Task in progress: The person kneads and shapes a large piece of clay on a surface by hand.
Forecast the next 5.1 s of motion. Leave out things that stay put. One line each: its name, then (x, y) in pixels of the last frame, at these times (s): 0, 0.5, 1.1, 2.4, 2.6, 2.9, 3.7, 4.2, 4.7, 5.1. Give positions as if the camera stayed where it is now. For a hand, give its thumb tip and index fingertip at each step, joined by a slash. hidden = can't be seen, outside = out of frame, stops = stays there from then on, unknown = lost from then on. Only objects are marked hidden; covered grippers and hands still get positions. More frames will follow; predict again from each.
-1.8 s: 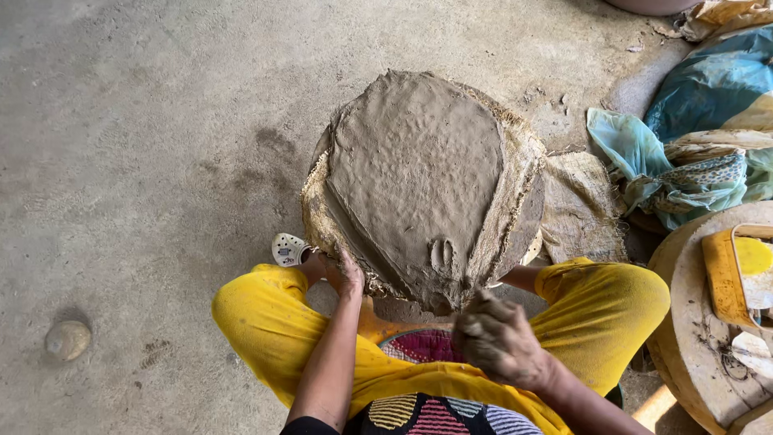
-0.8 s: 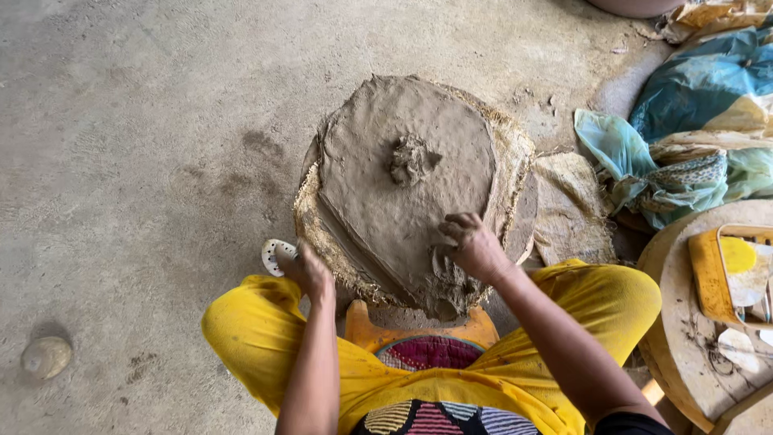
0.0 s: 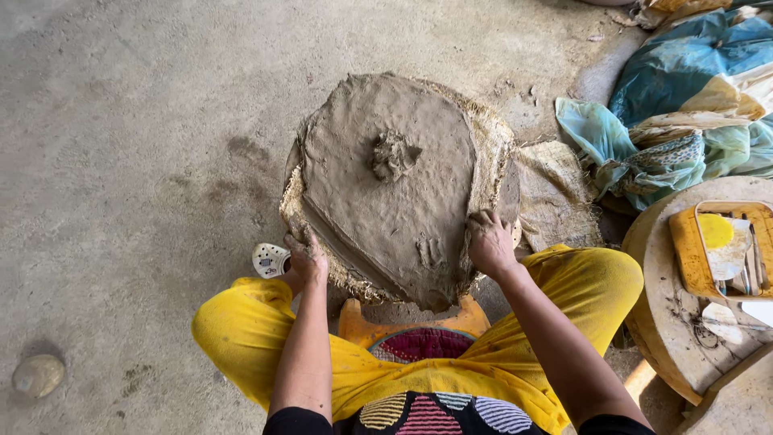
frayed woven sack mat under the clay: (489, 169) (491, 165) (490, 156) (477, 123) (479, 118) (472, 122) (459, 113) (464, 111) (466, 114) (486, 139)
round pottery turntable: (402, 193) (403, 192) (403, 192) (413, 208) (414, 206) (409, 209) (400, 202) (404, 200) stops
left hand: (305, 229)/(293, 234) (306, 231)/(290, 237) (314, 238)/(291, 239) (321, 269)/(305, 274) (326, 270)/(310, 273) (328, 269)/(312, 272) (330, 277)/(316, 278) (330, 278)/(316, 277) (321, 273)/(308, 271) (299, 255)/(286, 237)
right hand: (479, 237)/(467, 222) (463, 307)/(467, 272) (478, 306)/(478, 298) (514, 287)/(533, 271) (521, 279)/(536, 260) (514, 269)/(523, 255) (507, 267)/(510, 252) (490, 271)/(490, 259) (427, 283)/(423, 287) (529, 268)/(526, 253)

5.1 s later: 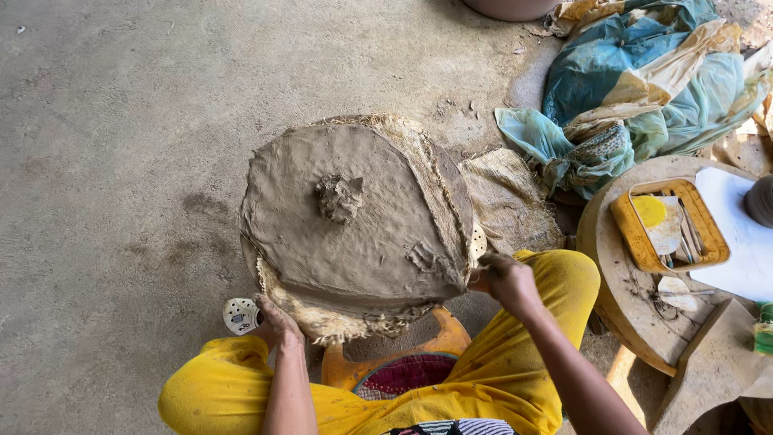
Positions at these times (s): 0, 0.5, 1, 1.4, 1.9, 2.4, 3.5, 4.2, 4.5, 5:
large flat clay slab: (348, 215) (339, 212) (334, 210) (337, 212) (337, 215) (330, 223) (334, 220) (337, 214) (343, 225) (341, 219)
frayed woven sack mat under the clay: (423, 160) (431, 174) (428, 169) (431, 178) (435, 188) (432, 178) (428, 194) (430, 189) (435, 201) (431, 193)
left hand: (260, 302)/(245, 287) (271, 290)/(259, 287) (265, 285)/(259, 284) (227, 289)/(236, 290) (272, 289)/(255, 288) (275, 297)/(250, 287) (270, 297)/(245, 287) (267, 299)/(246, 287) stops
right hand: (485, 273)/(481, 259) (450, 266)/(441, 258) (447, 325)/(444, 320) (451, 296)/(445, 283) (407, 310)/(401, 289) (377, 183)/(369, 176) (392, 281)/(388, 276) (407, 258)/(406, 255) (401, 317)/(397, 320) (404, 283)/(388, 278)

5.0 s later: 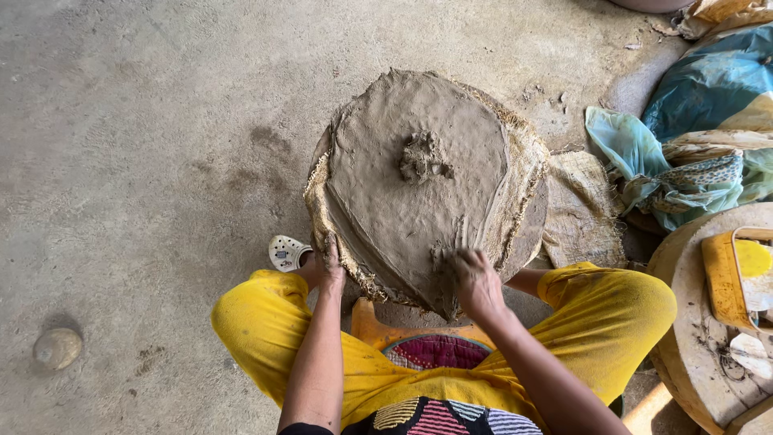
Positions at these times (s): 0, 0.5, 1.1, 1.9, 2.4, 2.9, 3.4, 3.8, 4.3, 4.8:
frayed woven sack mat under the clay: (522, 181) (521, 184) (518, 180) (515, 179) (519, 180) (517, 180) (514, 168) (511, 169) (509, 177) (514, 149)
left hand: (322, 243)/(312, 223) (323, 242)/(313, 222) (317, 235)/(319, 217) (326, 240)/(317, 218) (333, 242)/(328, 217) (305, 248)/(291, 241) (377, 294)/(347, 282) (373, 298)/(353, 291) (395, 313)/(386, 321) (481, 293)/(464, 248)
right hand: (465, 266)/(450, 257) (430, 249)/(429, 241) (409, 262)/(398, 248) (434, 260)/(422, 246) (402, 259)/(395, 251) (466, 241)/(462, 241) (415, 163)/(415, 150) (479, 241)/(486, 226) (557, 285)/(552, 259) (541, 274)/(479, 248)

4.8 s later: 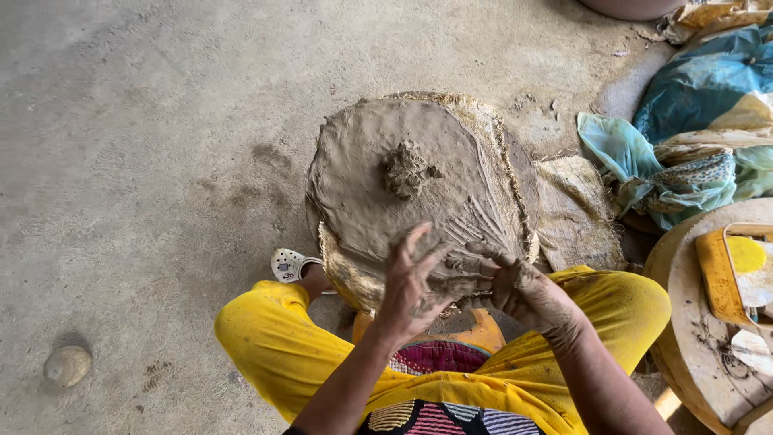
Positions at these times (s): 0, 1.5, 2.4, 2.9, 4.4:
large flat clay slab: (405, 193) (406, 204) (407, 200) (408, 200) (403, 210)
frayed woven sack mat under the clay: (493, 147) (411, 108) (413, 107) (411, 105) (396, 109)
left hand: (468, 286)/(451, 244) (294, 252)/(312, 247) (299, 249)/(306, 247) (301, 252)/(309, 253) (286, 244)/(304, 240)
right hand: (522, 266)/(466, 244) (549, 209)/(544, 190) (542, 195)/(545, 185) (526, 202)/(519, 201) (531, 177)/(524, 175)

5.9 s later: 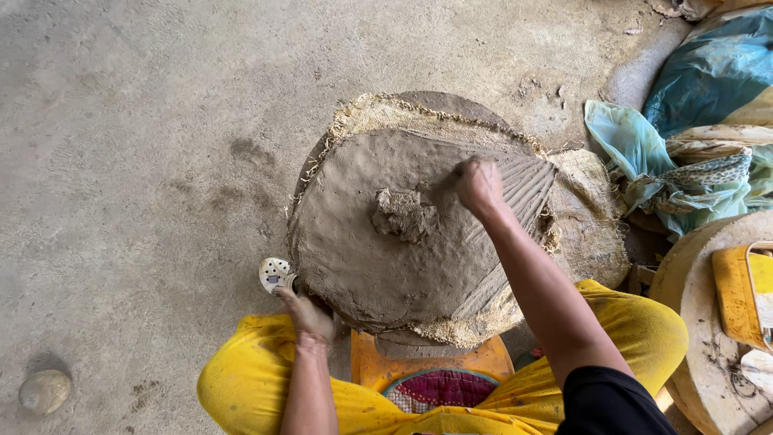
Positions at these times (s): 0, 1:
left hand: (275, 300)/(294, 276) (260, 247)/(271, 235)
right hand: (466, 173)/(468, 173) (533, 189)/(531, 182)

